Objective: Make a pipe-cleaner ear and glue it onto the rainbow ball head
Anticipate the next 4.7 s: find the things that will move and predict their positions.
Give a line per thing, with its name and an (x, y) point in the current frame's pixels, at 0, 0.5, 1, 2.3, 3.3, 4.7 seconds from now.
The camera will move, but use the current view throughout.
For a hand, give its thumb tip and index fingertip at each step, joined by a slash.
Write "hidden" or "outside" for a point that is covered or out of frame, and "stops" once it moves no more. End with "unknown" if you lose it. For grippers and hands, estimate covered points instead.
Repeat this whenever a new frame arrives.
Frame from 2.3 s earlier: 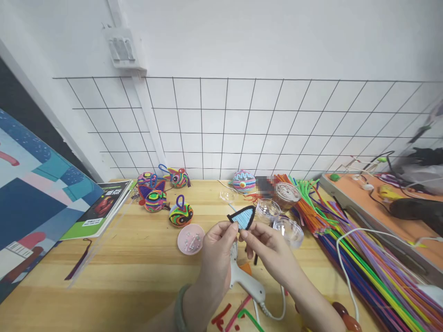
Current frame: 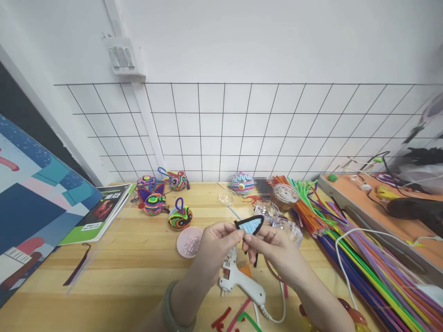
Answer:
blue and black pipe-cleaner ear: (251, 225) (250, 227) (252, 224) (265, 231) (266, 233) (267, 235)
rainbow ball head with purple loop: (180, 218) (180, 218) (181, 216) (237, 245) (244, 250) (246, 253)
left hand: (246, 230)/(243, 239) (248, 238)/(243, 241) (187, 217)/(177, 204) (241, 266)/(238, 222) (245, 269)/(244, 222) (247, 271)/(247, 227)
right hand: (244, 235)/(245, 248) (244, 237)/(243, 250) (247, 234)/(251, 246) (259, 241)/(265, 257) (259, 246)/(260, 256) (264, 249)/(264, 261)

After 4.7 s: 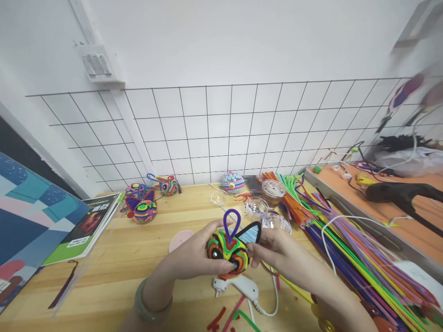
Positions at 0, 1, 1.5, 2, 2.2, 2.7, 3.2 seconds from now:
blue and black pipe-cleaner ear: (250, 233) (227, 222) (199, 222) stops
rainbow ball head with purple loop: (228, 254) (175, 209) (144, 205) (147, 206) (149, 206) (172, 208) (172, 208)
white hot glue gun: (233, 283) (233, 283) (233, 283) (233, 283) (233, 283) (225, 271) (232, 256)
left hand: (233, 271)/(234, 227) (179, 214)/(171, 189) (147, 204)/(139, 186) (151, 205)/(142, 186) (154, 205)/(145, 185) (176, 208)/(163, 187) (184, 215)/(170, 187)
right hand: (249, 246)/(249, 259) (230, 230)/(230, 237) (200, 225)/(203, 223) (210, 218)/(212, 214) (227, 238)/(225, 229) (242, 281)/(231, 266) (244, 268)/(236, 256)

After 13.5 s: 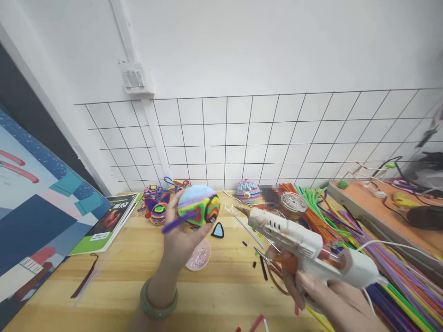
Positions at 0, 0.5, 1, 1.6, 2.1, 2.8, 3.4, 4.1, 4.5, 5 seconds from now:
blue and black pipe-cleaner ear: (218, 231) (218, 231) (218, 231) (231, 216) (267, 214) (261, 217) (262, 219) stops
rainbow ball head with purple loop: (199, 207) (163, 197) (173, 201) (186, 204) (228, 229) (239, 245) (242, 248) stops
left hand: (210, 221)/(186, 192) (166, 198)/(156, 191) (179, 201)/(170, 193) (195, 207)/(185, 194) (238, 245)/(225, 208) (244, 255)/(232, 214) (243, 258)/(242, 225) (247, 259)/(244, 226) stops

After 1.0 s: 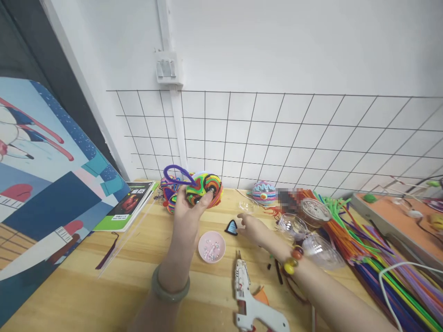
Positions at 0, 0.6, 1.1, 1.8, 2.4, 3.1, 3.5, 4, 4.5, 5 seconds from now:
blue and black pipe-cleaner ear: (232, 228) (250, 214) (303, 216) (296, 218) (297, 221) (296, 222) (294, 222) stops
rainbow ball head with purple loop: (204, 191) (215, 196) (257, 226) (267, 243) (271, 247) stops
left hand: (211, 192)/(200, 183) (225, 200)/(213, 186) (269, 243)/(253, 205) (275, 254)/(259, 212) (272, 256)/(270, 223) (278, 258)/(273, 225) (279, 260)/(272, 226) (277, 259)/(273, 226) (276, 257)/(271, 222) (274, 256)/(269, 221)
right hand: (238, 228)/(237, 222) (245, 219)/(245, 220) (297, 223)/(295, 211) (296, 226)/(291, 204) (295, 229)/(288, 214) (295, 231)/(288, 222) (295, 231)/(287, 226) (302, 231)/(290, 232) (303, 235)/(295, 221) (301, 235)/(296, 229)

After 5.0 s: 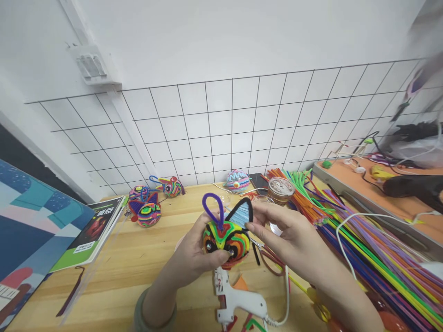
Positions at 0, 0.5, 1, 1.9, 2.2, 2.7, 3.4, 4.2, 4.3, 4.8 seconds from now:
right hand: (251, 224)/(246, 219) (251, 225)/(247, 229) (250, 223)/(238, 218) (250, 224)/(241, 225) (249, 224)/(240, 223) (249, 224)/(241, 224) (249, 223)/(239, 221) (248, 224)/(241, 224) (249, 224)/(242, 224) (249, 224)/(245, 229)

